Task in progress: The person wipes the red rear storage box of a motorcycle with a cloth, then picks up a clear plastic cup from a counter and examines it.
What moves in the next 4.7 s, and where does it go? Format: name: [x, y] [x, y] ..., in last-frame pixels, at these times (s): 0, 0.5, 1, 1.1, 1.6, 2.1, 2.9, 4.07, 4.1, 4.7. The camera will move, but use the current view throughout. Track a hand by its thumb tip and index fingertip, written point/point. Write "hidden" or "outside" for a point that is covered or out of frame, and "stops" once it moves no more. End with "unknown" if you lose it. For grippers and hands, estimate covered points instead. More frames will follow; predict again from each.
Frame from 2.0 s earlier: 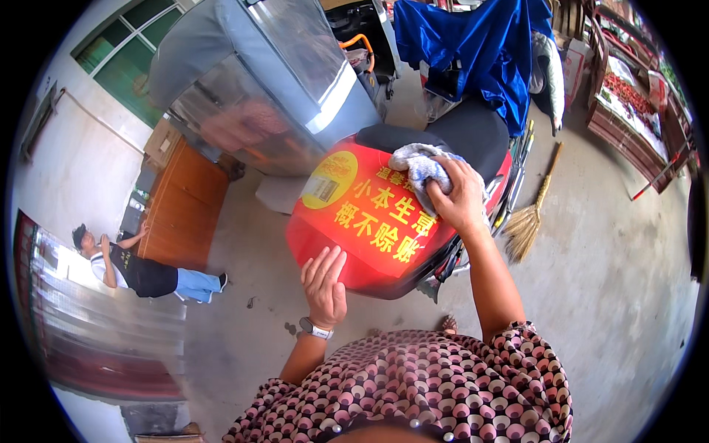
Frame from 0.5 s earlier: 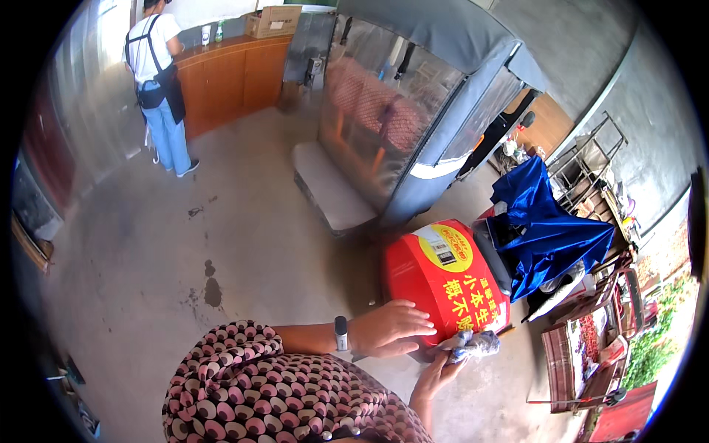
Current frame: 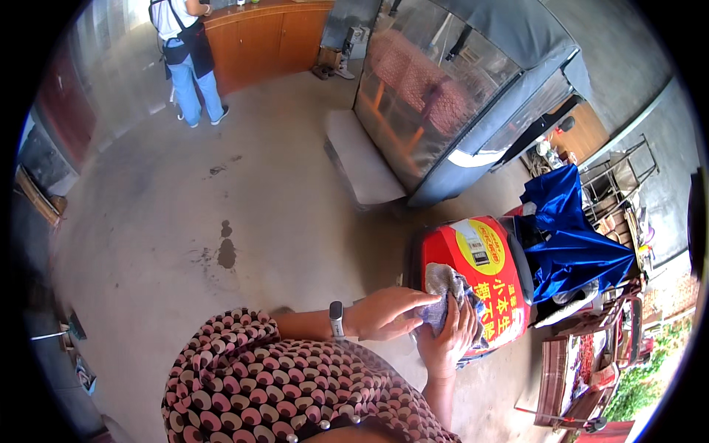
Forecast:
blue and white cloth: [445, 297] [423, 296] [396, 301] [388, 299] [387, 295] [407, 277] [428, 277] [398, 290] [399, 289] [390, 259]
left hand: [419, 323]/[439, 296] [398, 292]/[398, 280] [384, 302]/[397, 282] [377, 297]/[390, 285] [379, 276]/[400, 279] [401, 276]/[416, 277] [440, 303]/[449, 281] [409, 320]/[416, 298] [410, 320]/[417, 297] [398, 266]/[396, 252]
right hand: [430, 318]/[455, 293] [421, 314]/[431, 288] [399, 323]/[407, 289] [391, 321]/[400, 285] [408, 328]/[417, 300] [488, 300]/[494, 293] [496, 308]/[499, 299] [477, 303]/[480, 295] stops

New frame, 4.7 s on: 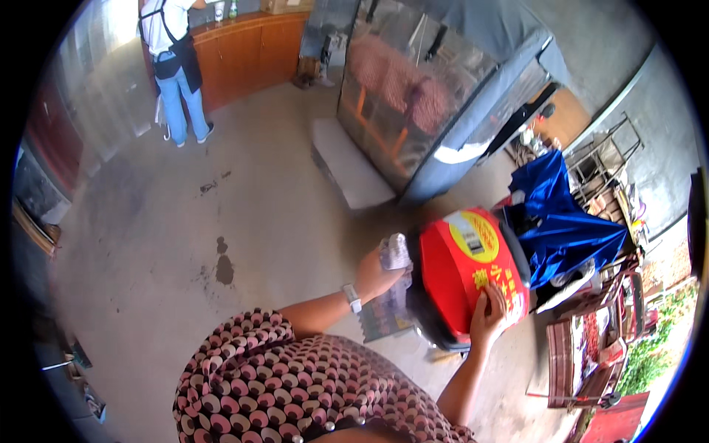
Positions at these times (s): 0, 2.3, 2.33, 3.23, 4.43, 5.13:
blue and white cloth: [395, 259] [412, 309] [407, 311] [416, 344] [464, 355] [490, 313]
left hand: [404, 266]/[400, 251] [424, 305]/[424, 289] [424, 308]/[423, 293] [416, 337]/[420, 324] [468, 298]/[478, 284] [465, 303]/[471, 291]
right hand: [487, 292]/[489, 285] outside outside [501, 432]/[509, 417] [470, 357]/[469, 350] [488, 317]/[484, 315]

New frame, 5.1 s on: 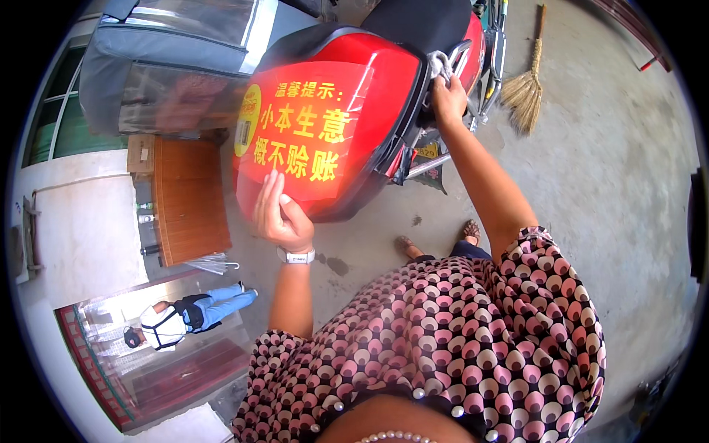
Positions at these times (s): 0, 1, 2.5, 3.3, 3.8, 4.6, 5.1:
blue and white cloth: [439, 69] [426, 132] [387, 206] [349, 243] [369, 241] [364, 204] [355, 186]
left hand: [282, 191]/[280, 171] [281, 191]/[280, 171] [285, 187]/[284, 170] [286, 188]/[284, 170] [307, 245]/[295, 234] [359, 197]/[362, 181] [341, 178]/[347, 166]
right hand: [440, 76]/[442, 76] [430, 122]/[423, 124] [399, 187]/[386, 182] [350, 237]/[339, 230] [368, 258]/[381, 251] [296, 157]/[280, 144] [308, 157]/[300, 136]

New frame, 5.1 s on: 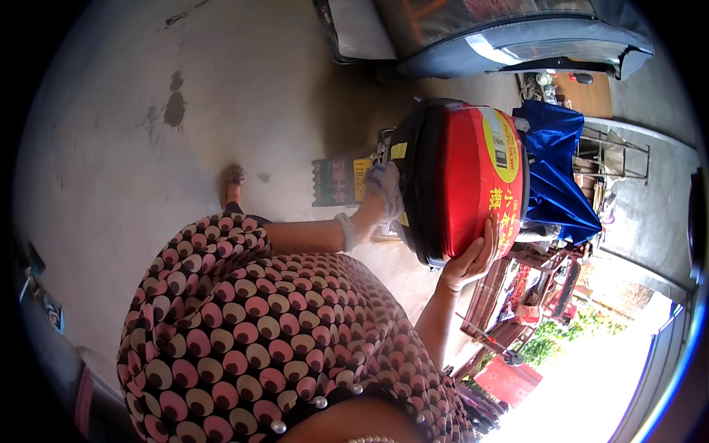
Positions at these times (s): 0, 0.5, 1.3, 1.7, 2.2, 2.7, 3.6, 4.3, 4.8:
blue and white cloth: [384, 189] [400, 111] [363, 151] [343, 116] [359, 155] [377, 163] [388, 129] [430, 118] [435, 126]
left hand: [394, 178]/[400, 177] [405, 109]/[415, 110] [367, 132]/[385, 145] [348, 102]/[364, 108] [370, 139]/[385, 150] [390, 150]/[397, 156] [414, 136]/[421, 133] [450, 141]/[464, 137] [457, 139]/[474, 137]
right hand: [483, 237]/[489, 217] [480, 255]/[486, 234] [496, 266]/[502, 255] [492, 277]/[499, 263] [489, 279]/[497, 262] [486, 272]/[496, 256] [472, 261]/[480, 246] [476, 264]/[492, 260] [478, 278]/[491, 272]

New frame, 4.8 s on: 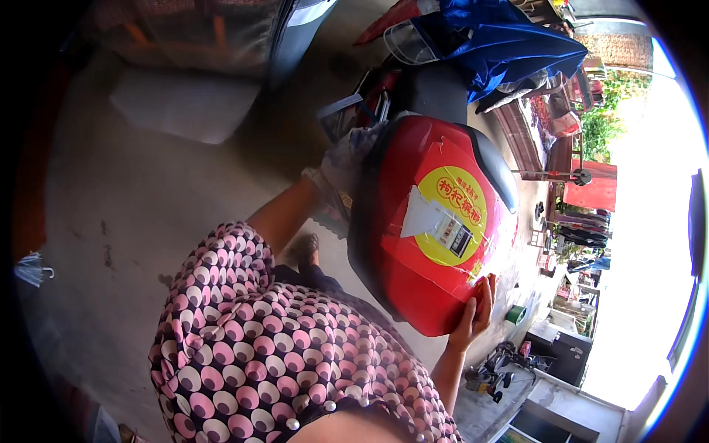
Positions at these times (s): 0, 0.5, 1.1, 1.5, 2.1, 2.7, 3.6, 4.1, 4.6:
blue and white cloth: [348, 164] [351, 166] [335, 216] [309, 207] [328, 228] [342, 232] [448, 233] [449, 161] [445, 137]
left hand: [377, 151]/[390, 129] [381, 169]/[393, 141] [361, 215]/[369, 196] [334, 210]/[343, 199] [339, 216]/[345, 195] [314, 200]/[318, 191] [435, 135]/[440, 114] [431, 147]/[434, 125] [454, 131]/[449, 118]
right hand: [474, 298]/[486, 278] [476, 298]/[488, 278] [470, 252]/[481, 237] [434, 217]/[440, 208] [324, 238]/[330, 203] [361, 235]/[354, 222] [458, 243]/[454, 228] [461, 163]/[453, 155] [454, 133]/[443, 130]

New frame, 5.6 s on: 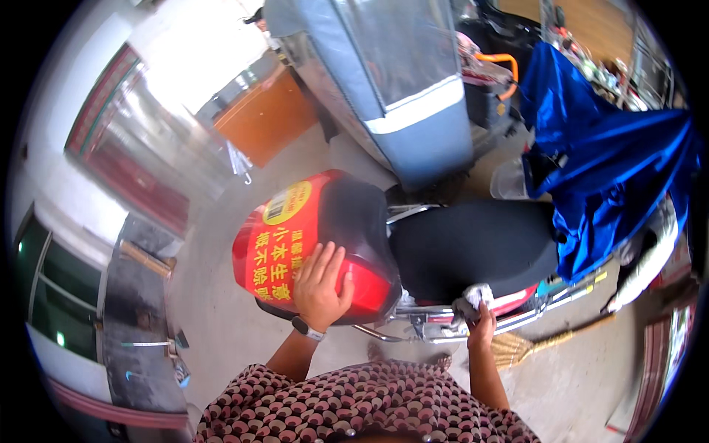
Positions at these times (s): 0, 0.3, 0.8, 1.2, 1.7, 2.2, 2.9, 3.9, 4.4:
blue and white cloth: [472, 302] [461, 296] [460, 296] [465, 303] [426, 353] [355, 367] [395, 360] [479, 304] [507, 304]
left hand: [347, 270]/[341, 247] [341, 272]/[339, 255] [347, 273]/[344, 258] [364, 276]/[360, 265] [351, 386]/[354, 376] [321, 401]/[321, 392] [327, 397]/[325, 386] [345, 300]/[319, 250] [336, 311]/[309, 259]
right hand: [484, 300]/[482, 298] [462, 296]/[464, 295] [456, 302]/[466, 295] [456, 309]/[466, 303] [425, 356]/[424, 347] [356, 363]/[350, 357] [401, 353]/[399, 349] [476, 305]/[478, 306] [507, 298]/[507, 298]

